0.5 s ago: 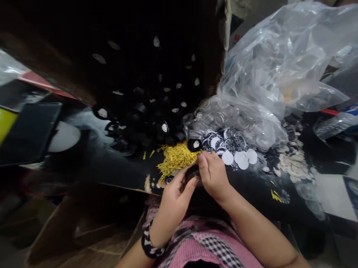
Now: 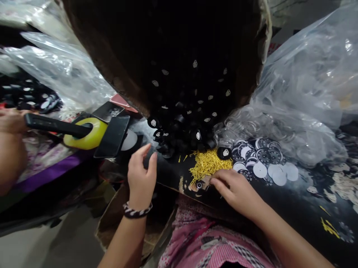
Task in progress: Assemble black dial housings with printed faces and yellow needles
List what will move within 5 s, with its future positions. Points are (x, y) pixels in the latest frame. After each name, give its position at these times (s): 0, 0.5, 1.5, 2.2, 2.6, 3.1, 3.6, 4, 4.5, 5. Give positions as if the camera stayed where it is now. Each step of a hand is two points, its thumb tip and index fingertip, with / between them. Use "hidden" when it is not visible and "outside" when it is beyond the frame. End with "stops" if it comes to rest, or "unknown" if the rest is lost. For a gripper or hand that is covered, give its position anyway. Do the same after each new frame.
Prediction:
black dial housing: hidden (162, 137) (221, 183) (220, 169) (226, 176) (229, 193) (207, 177) (202, 177) (212, 175) (217, 176)
black printed dial face: hidden hidden (264, 169) (238, 173) (231, 180) (231, 195) (208, 177) (203, 177) (213, 175) (218, 176)
left hand: (157, 156)/(153, 145) (165, 141)/(166, 132) (216, 173)/(223, 174) (216, 169)/(220, 167) (228, 178)/(228, 169) (231, 196)/(230, 183) (207, 176)/(207, 171) (205, 177)/(204, 170) (213, 176)/(214, 170) (217, 178)/(215, 168)
right hand: (211, 179)/(209, 185) (214, 180)/(213, 187) (261, 170)/(262, 164) (242, 170)/(240, 168) (234, 173)/(231, 172) (237, 194)/(231, 183) (221, 172)/(224, 173) (223, 172)/(225, 175) (224, 177)/(225, 177) (225, 180)/(224, 184)

